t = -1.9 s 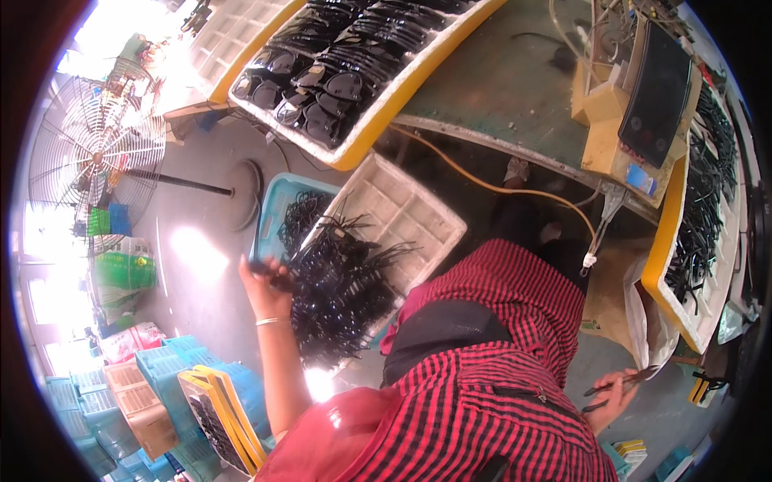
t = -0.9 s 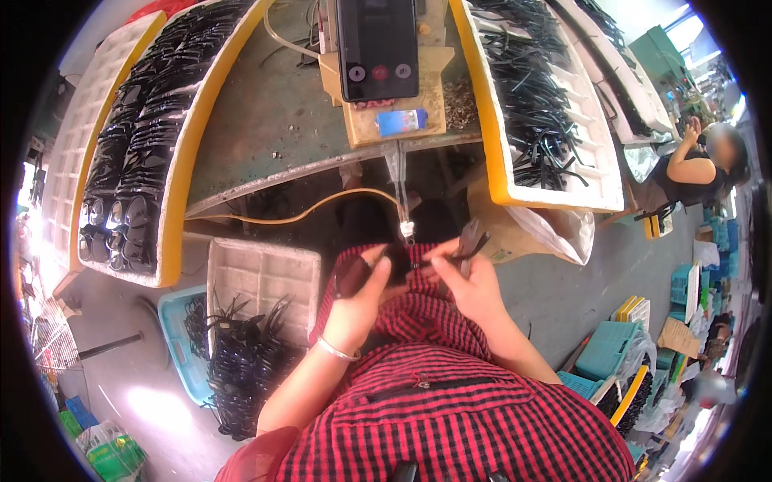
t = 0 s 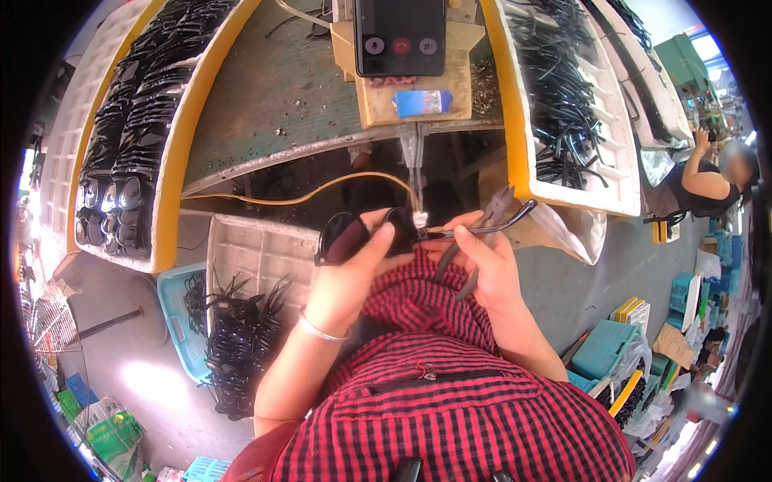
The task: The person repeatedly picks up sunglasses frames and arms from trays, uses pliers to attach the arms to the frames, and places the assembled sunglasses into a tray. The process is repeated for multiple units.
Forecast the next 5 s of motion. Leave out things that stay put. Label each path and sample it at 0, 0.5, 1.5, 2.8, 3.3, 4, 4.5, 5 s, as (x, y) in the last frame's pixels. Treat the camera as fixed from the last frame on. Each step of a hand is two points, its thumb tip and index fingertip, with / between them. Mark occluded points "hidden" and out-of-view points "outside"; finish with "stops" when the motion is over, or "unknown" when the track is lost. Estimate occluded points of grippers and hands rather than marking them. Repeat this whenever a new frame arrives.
dark-handled pliers: (482, 229) (484, 228) (482, 228) (587, 192) (570, 72) (502, 258) (538, 121) (539, 165)
black sunglasses frame: (369, 234) (367, 232) (366, 229) (281, 303) (272, 272) (324, 260) (225, 210) (275, 94)
left hand: (384, 226)/(397, 213) (383, 224)/(396, 212) (381, 224)/(395, 211) (296, 272)/(280, 186) (300, 258)/(308, 179) (368, 257)/(379, 176) (252, 196)/(271, 182) (281, 103)/(261, 97)
right hand: (461, 228)/(451, 223) (462, 227)/(452, 223) (462, 227)/(453, 223) (568, 175)/(550, 170) (561, 82)/(548, 77) (515, 271)/(512, 225) (537, 153)/(539, 128) (529, 192)/(545, 150)

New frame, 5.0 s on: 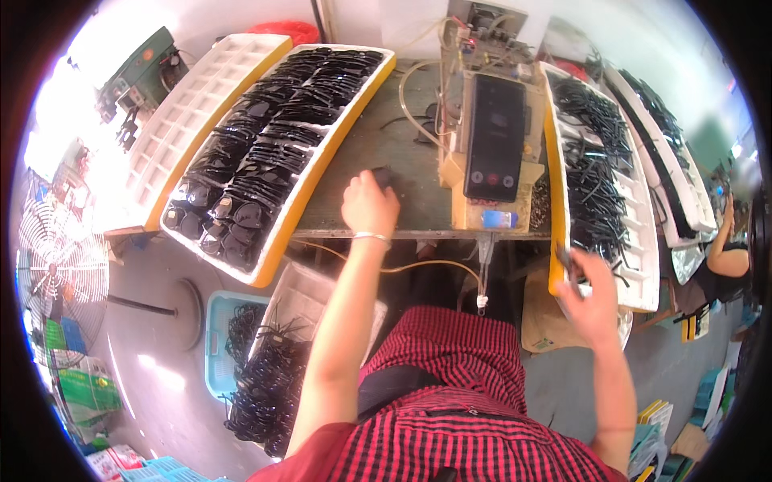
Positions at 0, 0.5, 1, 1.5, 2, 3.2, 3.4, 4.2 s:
dark-handled pliers: (569, 265) (526, 370) (520, 355) (516, 363) (531, 338) (535, 307) stops
black sunglasses frame: hidden hidden hidden (325, 366) (433, 371) (441, 303) stops
black sunglasses arm: hidden hidden hidden hidden (502, 343) (525, 305) stops
left hand: (386, 189)/(371, 180) (290, 290)/(287, 283) (284, 333)/(276, 354) (290, 342)/(329, 349) (437, 334)/(455, 369) (457, 308)/(465, 286) stops
right hand: (560, 285)/(574, 254) (519, 385)/(509, 362) (524, 360)/(508, 354) (493, 374)/(495, 359) (509, 336)/(511, 336) (518, 302)/(517, 301) stops

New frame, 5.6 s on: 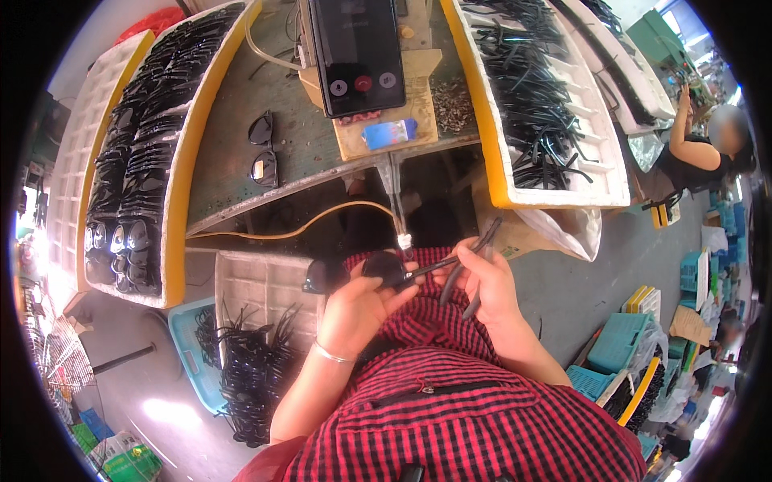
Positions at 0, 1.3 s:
dark-handled pliers: (474, 255) (501, 286)
black sunglasses frame: (355, 272) (329, 274)
left hand: (379, 277)/(393, 251) (344, 245)/(394, 224)
right hand: (465, 247)/(459, 247) (509, 287)/(503, 239)

